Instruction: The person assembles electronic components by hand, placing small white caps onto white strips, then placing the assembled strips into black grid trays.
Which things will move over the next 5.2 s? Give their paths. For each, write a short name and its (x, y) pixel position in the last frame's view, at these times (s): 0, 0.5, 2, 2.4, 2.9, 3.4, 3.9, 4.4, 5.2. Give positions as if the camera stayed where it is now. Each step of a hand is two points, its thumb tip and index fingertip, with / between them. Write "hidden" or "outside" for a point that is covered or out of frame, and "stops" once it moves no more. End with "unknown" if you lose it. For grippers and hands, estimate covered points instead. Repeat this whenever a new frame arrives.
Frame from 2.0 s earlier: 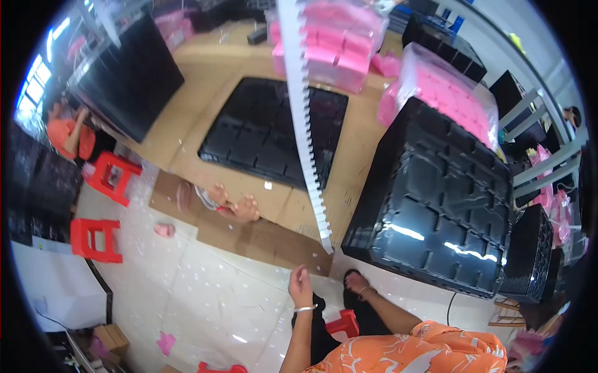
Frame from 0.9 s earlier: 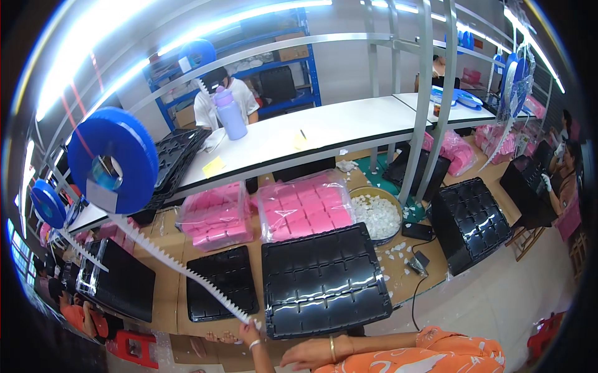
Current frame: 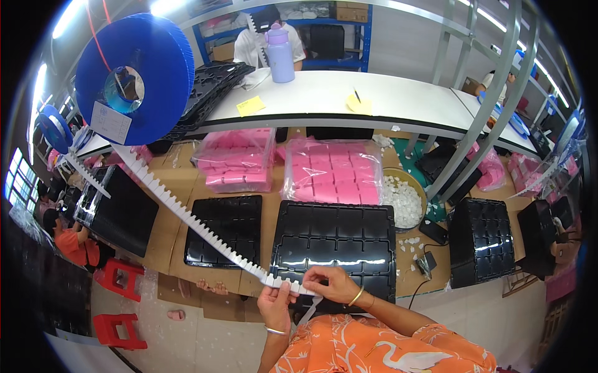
white notched strip: (193, 222) (197, 221) (205, 221) (208, 230) (201, 233) (150, 245) (175, 246) (219, 245) (236, 223)
left hand: (286, 283)/(284, 280) (280, 286)/(276, 283) (290, 282)/(286, 275) (291, 289)/(284, 281) (281, 309)/(275, 303) (278, 333)/(273, 330) (270, 308)/(268, 305) (303, 284)/(298, 279) (314, 297)/(309, 293)
right hand: (307, 285)/(307, 282) (297, 212)/(299, 211) (322, 280)/(317, 283) (316, 300)/(316, 299) (361, 249)/(362, 247) (375, 216)/(372, 213) (360, 220)/(361, 220) (331, 270)/(326, 273) (329, 302)/(331, 300)

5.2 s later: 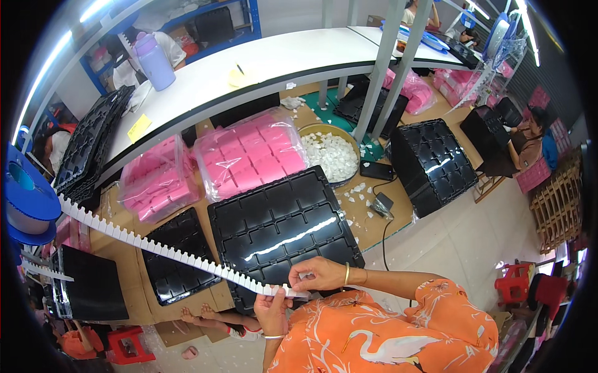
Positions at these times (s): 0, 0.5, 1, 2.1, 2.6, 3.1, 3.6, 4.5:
white notched strip: (173, 253) (165, 271) hidden (244, 287) (181, 242) (173, 262) (157, 301) (149, 276)
left hand: (281, 289)/(275, 286) (281, 323)/(277, 322) (269, 310)/(265, 306) (276, 282)/(272, 281) (293, 282)/(286, 278) (283, 283)/(282, 283) (279, 324)/(278, 327) (253, 318)/(249, 320)
right hand: (296, 290)/(297, 286) (344, 261)/(345, 259) (334, 255)/(336, 253) (315, 268)/(311, 268) (306, 276)/(302, 271) (302, 275)/(303, 273) (310, 185)/(310, 184) (298, 269)/(297, 267)

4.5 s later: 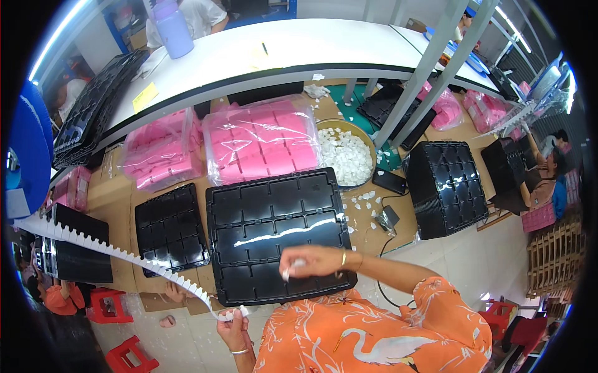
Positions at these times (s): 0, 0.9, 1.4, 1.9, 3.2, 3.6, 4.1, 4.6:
white notched strip: (136, 259) (128, 261) (123, 259) (115, 266) (121, 246) stops
pink slotted foam sheet: (262, 142) (262, 142) (262, 142) (262, 142) (262, 142) (258, 144) (261, 145) (266, 186)
left hand: (235, 310)/(231, 311) (238, 310)/(240, 309) (249, 313)/(247, 314) (242, 310)/(239, 308) (212, 210)/(210, 207) (238, 186)/(237, 184) (231, 163)/(245, 158) (220, 203)/(217, 199)
right hand: (290, 275)/(289, 272) (249, 307)/(249, 303) (243, 285)/(244, 282) (246, 278)/(248, 276) (307, 165)/(302, 156) (299, 146)/(299, 142) (297, 143)/(298, 141) (323, 194)/(322, 189)

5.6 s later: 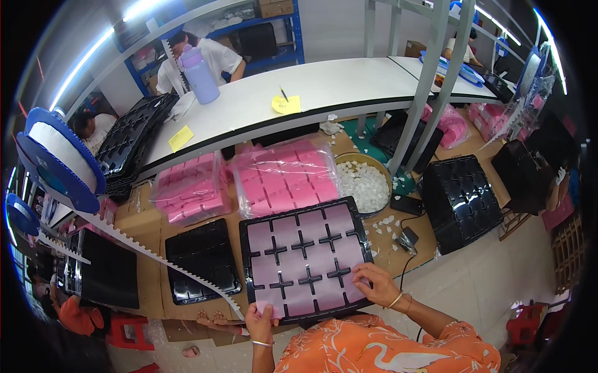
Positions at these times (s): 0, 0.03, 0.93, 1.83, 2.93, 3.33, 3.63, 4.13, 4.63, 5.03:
white notched strip: (168, 264) (168, 264) (168, 264) (168, 264) (168, 264) (168, 264) (168, 264) (168, 264) (168, 264) (126, 213)
black grid tray: (306, 261) (306, 261) (306, 261) (306, 261) (304, 263) (191, 299) (160, 329) (194, 274) (203, 259) (206, 282)
left hand: (269, 305)/(266, 304) (269, 305)/(266, 304) (279, 248)/(262, 234) (292, 331)/(295, 306) (284, 321)/(276, 300) (212, 355)/(210, 352) (195, 363)/(194, 359) (208, 300)/(215, 303) (226, 285)/(209, 297) (179, 225)/(176, 222)
right hand: (360, 284)/(359, 280) (359, 284)/(359, 280) (329, 237)/(337, 214) (362, 314)/(354, 297) (378, 285)/(381, 242) (304, 306)/(286, 275) (295, 290)/(284, 283) (305, 286)/(297, 283) (300, 292)/(292, 289) (295, 298)/(286, 295)

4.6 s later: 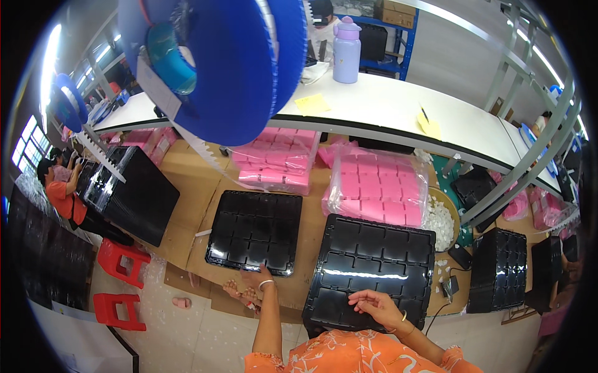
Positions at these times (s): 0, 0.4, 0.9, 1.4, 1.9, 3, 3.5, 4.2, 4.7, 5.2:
white notched strip: (210, 159) (216, 157) (208, 201) (249, 276) (281, 220) (300, 208) (303, 210) (249, 236) (253, 249) (345, 272)
black grid tray: (254, 231) (255, 258) (255, 258) (255, 258) (255, 253) (248, 233) (249, 238) (249, 233) (256, 233) (256, 233)
left hand: (262, 264)/(239, 270) (248, 189)/(244, 184) (225, 228)/(227, 226) (278, 290)/(264, 269) (260, 294)/(257, 300) (273, 261)/(261, 263) (272, 280)/(265, 279) (270, 276)/(263, 271) (276, 269)/(274, 265) (370, 285)/(368, 279)
right hand: (359, 303)/(351, 298) (353, 307)/(344, 301) (333, 300)/(334, 274) (362, 253)/(354, 251) (463, 235)/(459, 231) (428, 261)/(425, 255) (424, 273)/(421, 267) (415, 283)/(411, 278) (381, 352)/(370, 335) (383, 286)/(382, 277)

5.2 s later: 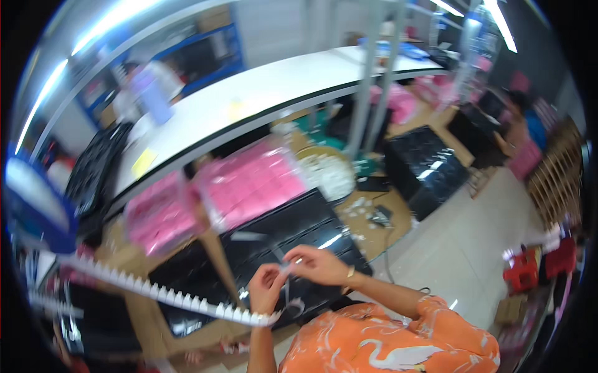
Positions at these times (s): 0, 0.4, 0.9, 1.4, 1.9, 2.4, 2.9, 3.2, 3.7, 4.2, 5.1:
white notched strip: (168, 296) (175, 299) (184, 304) (195, 309) (173, 327) (153, 334) (174, 313) (171, 304) (170, 315) (175, 302) (142, 363)
left hand: (285, 274)/(280, 271) (292, 273)/(291, 265) (295, 266)/(293, 253) (307, 262)/(298, 257) (302, 274)/(294, 268) (267, 345)/(277, 337) (273, 362)/(276, 358) (263, 353)/(260, 354) (261, 340)/(256, 339) (282, 304)/(278, 300) (264, 372)/outside
right hand: (291, 269)/(287, 262) (292, 265)/(291, 264) (296, 264)/(295, 265) (316, 259)/(313, 254) (311, 265)/(311, 261) (307, 209)/(307, 207) (304, 204)/(305, 202) (302, 204)/(303, 203) (305, 249)/(306, 246) (300, 295)/(296, 295) (344, 280)/(345, 277)

